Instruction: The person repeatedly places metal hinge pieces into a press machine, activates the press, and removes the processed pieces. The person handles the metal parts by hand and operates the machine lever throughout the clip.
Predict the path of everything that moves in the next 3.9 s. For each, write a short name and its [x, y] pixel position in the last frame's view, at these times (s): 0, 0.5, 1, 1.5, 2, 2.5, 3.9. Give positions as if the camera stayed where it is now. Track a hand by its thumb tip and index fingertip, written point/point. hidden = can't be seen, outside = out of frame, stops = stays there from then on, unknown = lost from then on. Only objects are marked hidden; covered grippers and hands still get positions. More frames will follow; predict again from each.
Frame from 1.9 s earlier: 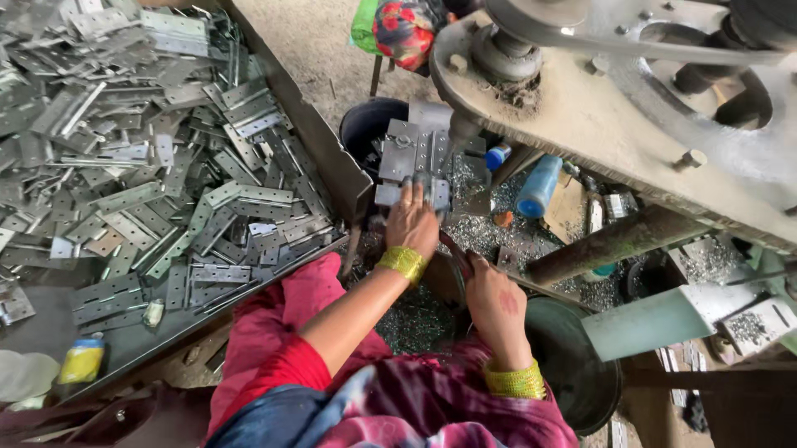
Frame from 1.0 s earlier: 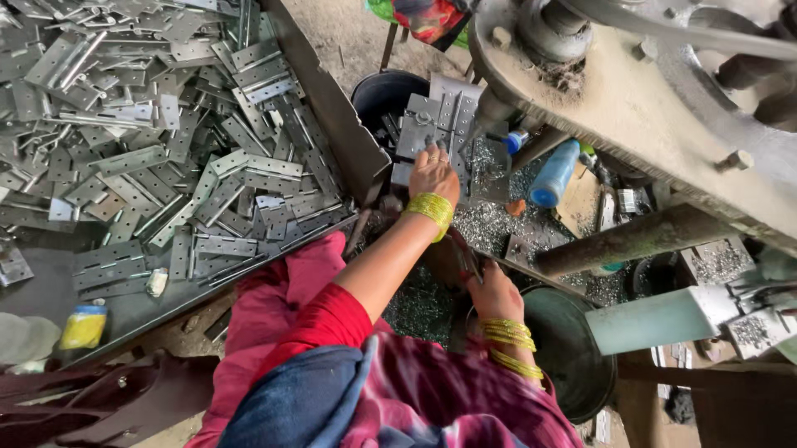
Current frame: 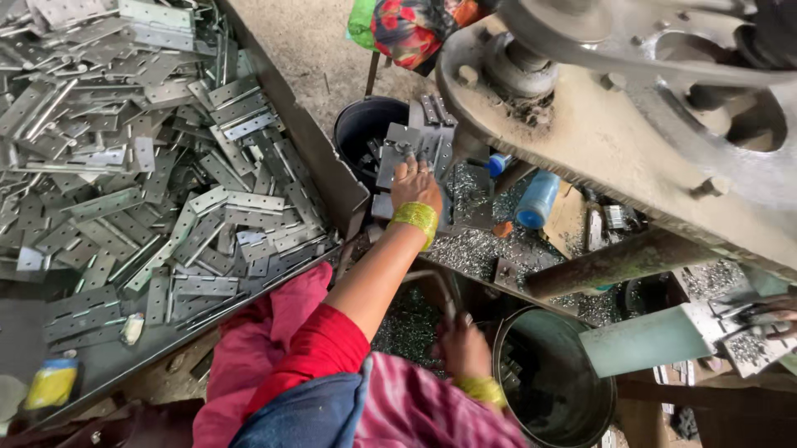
bent metal press lever: [445, 296] [449, 267] [453, 272] [456, 263] [450, 265] [452, 284] [447, 276]
steel hinge: [430, 149] [431, 198] [434, 209] [437, 185] [428, 184] [428, 176] [433, 156]
left hand: [428, 183]/[423, 167] [426, 239]/[423, 214] [436, 234]/[427, 214] [440, 213]/[437, 208] [429, 207]/[424, 199] [430, 205]/[425, 203] [386, 231]/[390, 219]
right hand: [447, 328]/[452, 327] [467, 275]/[480, 259] [469, 268]/[477, 258] [468, 261]/[475, 252] [456, 280]/[472, 266] [452, 307]/[467, 304] [466, 291]/[478, 285]

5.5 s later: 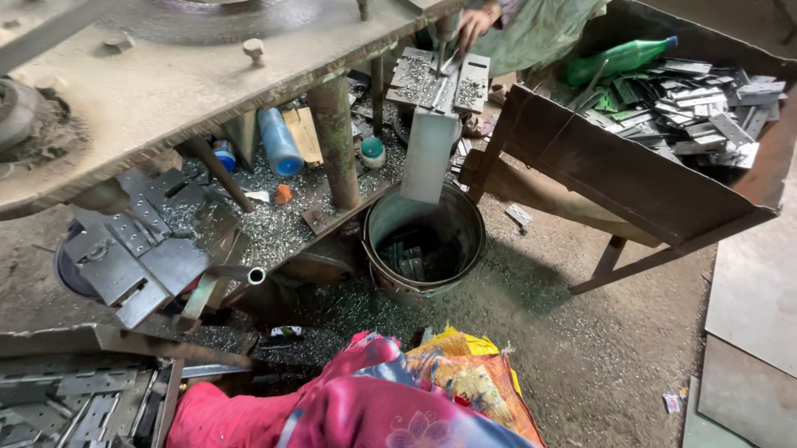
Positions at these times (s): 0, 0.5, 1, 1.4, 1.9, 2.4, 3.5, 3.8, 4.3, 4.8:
bent metal press lever: [230, 273] [230, 273] [230, 273] [203, 271] [243, 270] [287, 276] [283, 273] [297, 275] [287, 276] [294, 282]
steel hinge: hidden hidden hidden [168, 276] [173, 247] [163, 244] [140, 217] stops

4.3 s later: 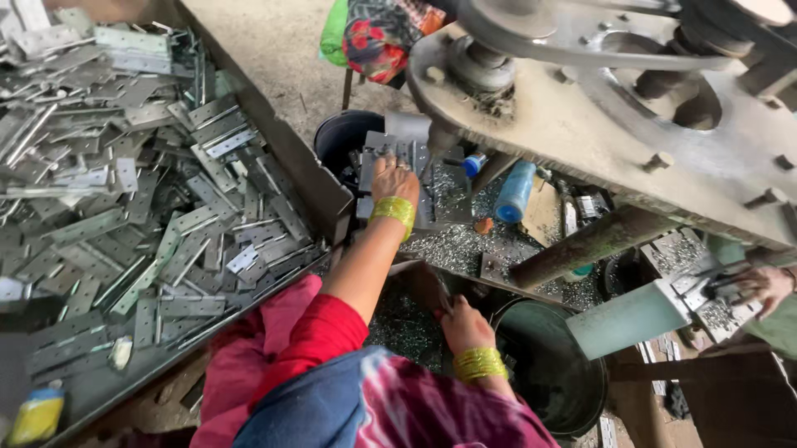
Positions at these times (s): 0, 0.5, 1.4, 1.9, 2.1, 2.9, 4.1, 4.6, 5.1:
bent metal press lever: [437, 286] [434, 294] [448, 254] [448, 254] [448, 254] [433, 287] [435, 284] [433, 282] [432, 290]
steel hinge: [406, 158] [410, 157] [463, 237] [476, 241] [419, 203] [415, 194] [414, 174] [411, 163] [413, 165]
left hand: [409, 175]/[405, 170] [408, 179]/[404, 174] [440, 235]/[442, 220] [430, 244]/[425, 235] [406, 209]/[408, 200] [406, 209]/[400, 195] [406, 192]/[399, 183] [402, 190]/[398, 181] [400, 197]/[397, 181]
right hand: [446, 310]/[456, 303] [436, 323]/[450, 314] [445, 253]/[457, 240] [457, 251]/[467, 238] [455, 245]/[478, 228] [430, 302]/[446, 291] [435, 309]/[451, 305] [432, 309]/[448, 303] [432, 323]/[447, 316]

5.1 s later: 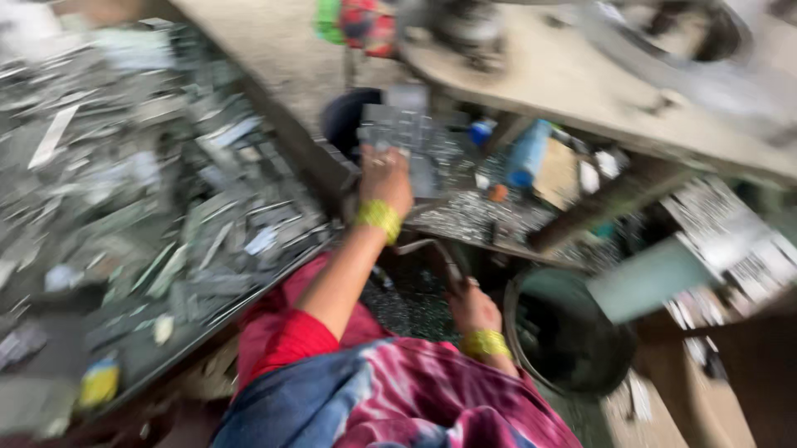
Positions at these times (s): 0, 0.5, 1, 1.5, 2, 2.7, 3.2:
bent metal press lever: [446, 259] [428, 213] [427, 205] [429, 214] [444, 226] [449, 264] [450, 265]
steel hinge: hidden hidden [288, 191] [353, 164] [422, 176] [412, 160] [414, 145]
left hand: [406, 168]/[401, 153] [296, 226]/[277, 210] [288, 201]/[270, 195] [350, 185]/[354, 171] [430, 202]/[425, 182] [416, 189]/[413, 184] [421, 174]/[414, 162]
right hand: [448, 291]/[463, 283] [445, 221]/[459, 220] [449, 211]/[470, 194] [445, 230]/[457, 231] [445, 254]/[460, 239] [447, 294]/[458, 291] [452, 293]/[467, 285]

